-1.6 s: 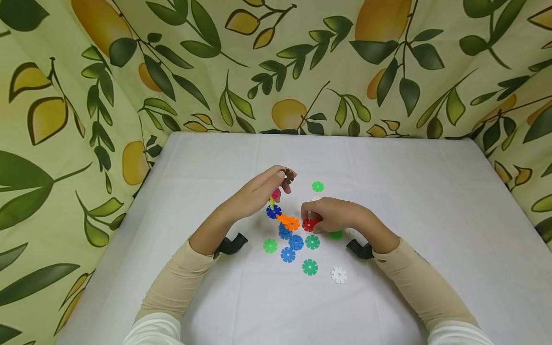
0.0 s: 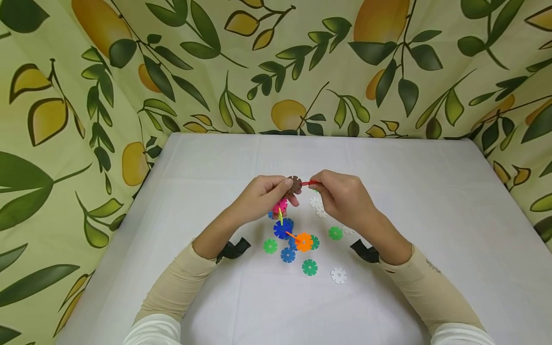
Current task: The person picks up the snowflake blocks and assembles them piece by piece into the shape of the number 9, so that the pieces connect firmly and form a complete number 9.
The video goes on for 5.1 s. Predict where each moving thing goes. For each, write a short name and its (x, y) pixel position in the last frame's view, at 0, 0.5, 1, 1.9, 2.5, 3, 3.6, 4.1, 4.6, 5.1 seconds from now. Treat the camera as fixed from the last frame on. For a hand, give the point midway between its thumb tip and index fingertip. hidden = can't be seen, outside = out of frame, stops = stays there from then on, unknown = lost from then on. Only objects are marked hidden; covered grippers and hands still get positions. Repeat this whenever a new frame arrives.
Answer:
multicolored snowflake block chain: (282, 219) (281, 219) (281, 219) (285, 218) (286, 221) (283, 218) (278, 201) (277, 194) stops
pair of red snowflake blocks: (310, 183) (311, 180) (312, 180) (309, 179) (307, 183) (308, 183) (306, 185) (306, 188) (303, 189) (301, 191)
right hand: (313, 187) (314, 184) (316, 183) (316, 182) (317, 185) (310, 187) (315, 192) (314, 196) (311, 199) (307, 201)

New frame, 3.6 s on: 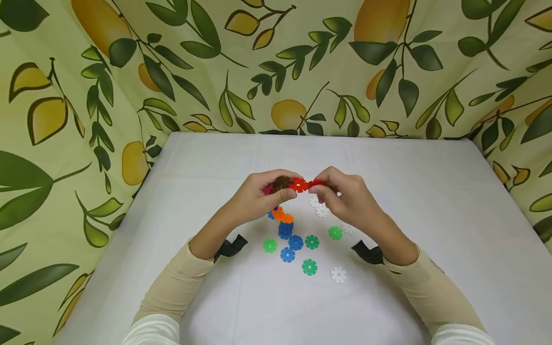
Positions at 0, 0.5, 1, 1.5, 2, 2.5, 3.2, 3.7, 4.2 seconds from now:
multicolored snowflake block chain: (278, 201) (278, 194) (276, 192) (275, 194) (276, 195) (266, 197) (268, 211) (266, 219) (270, 221)
pair of red snowflake blocks: (306, 185) (306, 188) (303, 189) (301, 191) (302, 190) (284, 189) (285, 195) stops
white snowflake block: (339, 275) (339, 275) (339, 275) (339, 275) (339, 275) (339, 275) (339, 275) (338, 273) (324, 249)
left hand: (302, 189) (302, 190) (301, 192) (299, 195) (301, 194) (290, 197) (292, 204) stops
right hand: (315, 192) (314, 196) (311, 199) (307, 201) (307, 200) (318, 218) (337, 282) (338, 282) (327, 250)

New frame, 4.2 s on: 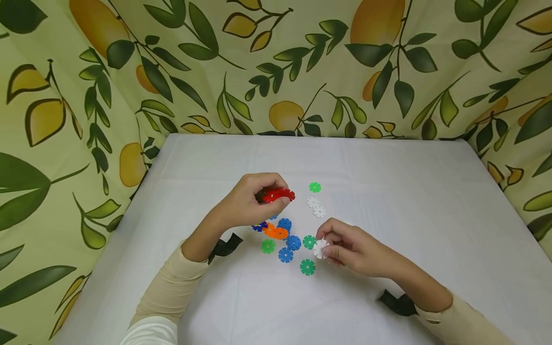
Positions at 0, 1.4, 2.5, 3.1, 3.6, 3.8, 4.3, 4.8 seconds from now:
multicolored snowflake block chain: (267, 220) (296, 232) (296, 240) stops
pair of red snowflake blocks: (279, 196) (307, 217) (294, 222) (292, 224) (291, 223) (292, 223) stops
white snowflake block: (321, 248) (319, 224) (310, 226) (309, 228) (308, 227) (309, 226) (310, 221) (312, 220)
white snowflake block: (346, 227) (346, 227) (346, 227) (346, 227) (348, 228) (348, 229) (338, 218) (331, 220)
left hand: (289, 202) (311, 225) (317, 232) (314, 235) (314, 235) (314, 235) (315, 230) (317, 229)
right hand: (324, 250) (327, 225) (320, 224) (347, 227) (354, 232) (353, 231) (338, 227) (332, 231)

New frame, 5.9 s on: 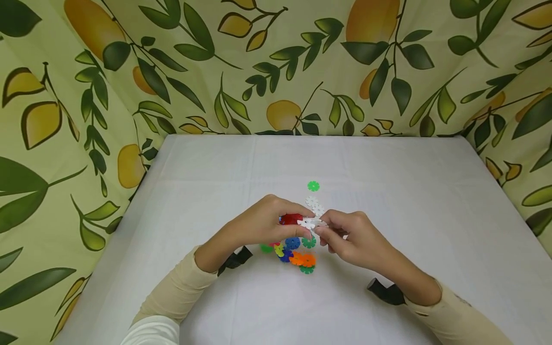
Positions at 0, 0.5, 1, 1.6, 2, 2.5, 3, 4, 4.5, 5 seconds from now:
multicolored snowflake block chain: (286, 246) (286, 230) (277, 222) (276, 223) (277, 220) (278, 222) (279, 219) (280, 221) (279, 218) (278, 217)
pair of red snowflake blocks: (292, 219) (274, 206) (264, 198) (263, 198) (263, 194) (265, 199) (263, 191) (266, 198) (260, 196) (259, 197)
white snowflake block: (306, 223) (286, 206) (277, 199) (273, 185) (269, 183) (272, 187) (273, 191) (275, 199) (270, 198) (269, 198)
white snowflake block: (317, 222) (298, 203) (289, 196) (283, 182) (280, 180) (282, 185) (289, 193) (285, 195) (279, 192) (278, 192)
white snowflake block: (317, 209) (317, 209) (317, 209) (318, 208) (315, 197) (302, 193) (301, 198) (296, 196) (291, 195) (289, 194)
left hand: (316, 232) (301, 212) (296, 201) (282, 180) (277, 175) (280, 181) (288, 192) (301, 199) stops
right hand: (321, 238) (320, 226) (328, 217) (324, 214) (318, 206) (307, 201) (304, 198) (303, 191) (312, 204) (321, 209)

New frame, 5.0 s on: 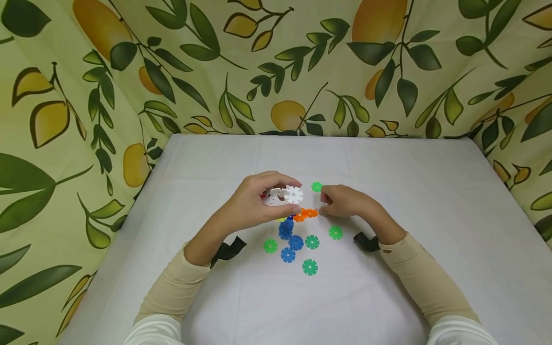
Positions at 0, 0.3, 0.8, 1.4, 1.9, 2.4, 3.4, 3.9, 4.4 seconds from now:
multicolored snowflake block chain: (282, 218) (283, 213) (283, 213) (282, 216) (282, 215) (282, 215) (280, 220) (276, 203) (284, 207)
pair of red snowflake blocks: (263, 197) hidden hidden hidden hidden hidden (263, 195) (248, 181) (259, 195)
white snowflake block: (273, 198) (272, 196) (272, 196) (272, 197) (274, 193) (273, 193) (274, 192) (256, 169) (253, 168)
white snowflake block: (282, 193) (282, 191) (282, 190) (282, 190) (282, 188) (283, 188) (282, 189) (264, 166) hidden
white snowflake block: (294, 195) (293, 193) (294, 192) (294, 193) (294, 190) (295, 190) (294, 192) (275, 163) (270, 156)
white snowflake block: (320, 201) (321, 190) (319, 193) (310, 193) (310, 191) (310, 192) (308, 192) (287, 160) (278, 151)
left hand: (302, 201) (301, 198) (302, 198) (301, 198) (301, 194) (301, 195) (300, 197) (278, 167) (275, 160)
right hand: (325, 210) (325, 202) (327, 205) (320, 204) (320, 203) (320, 203) (309, 205) (314, 198) (322, 184)

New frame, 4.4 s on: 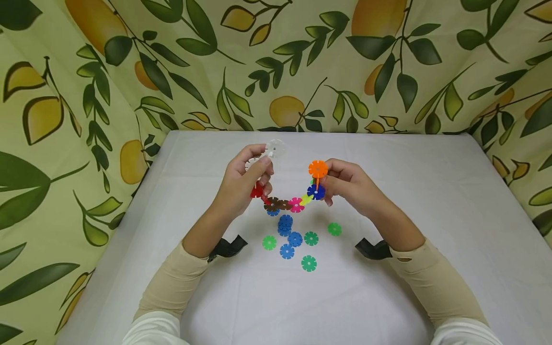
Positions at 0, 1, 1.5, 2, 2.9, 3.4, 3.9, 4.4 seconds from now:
multicolored snowflake block chain: (283, 204) (278, 203) (277, 202) (279, 205) (281, 206) (284, 212) (284, 220) (287, 224)
pair of red snowflake blocks: (258, 193) (256, 199) (254, 198) (256, 199) (260, 204) hidden hidden hidden
white snowflake block: (252, 165) (244, 172) (241, 172) (244, 174) hidden hidden hidden hidden
white snowflake block: (268, 152) (259, 159) (256, 160) (259, 163) (271, 181) (278, 192) (278, 197) hidden
white snowflake block: (277, 148) (268, 156) (264, 158) (267, 161) (279, 170) (294, 189) (296, 194) (296, 199)
light green snowflake block: (314, 182) (314, 182) (314, 182) (323, 187) (330, 171) (315, 192) (311, 201) (308, 204)
left hand: (274, 157) (271, 160) (267, 161) (270, 164) (277, 171) (295, 193) (297, 201) (294, 206)
right hand: (321, 181) (316, 184) (321, 198) (327, 196) (334, 177) (324, 200) (320, 207) (319, 211)

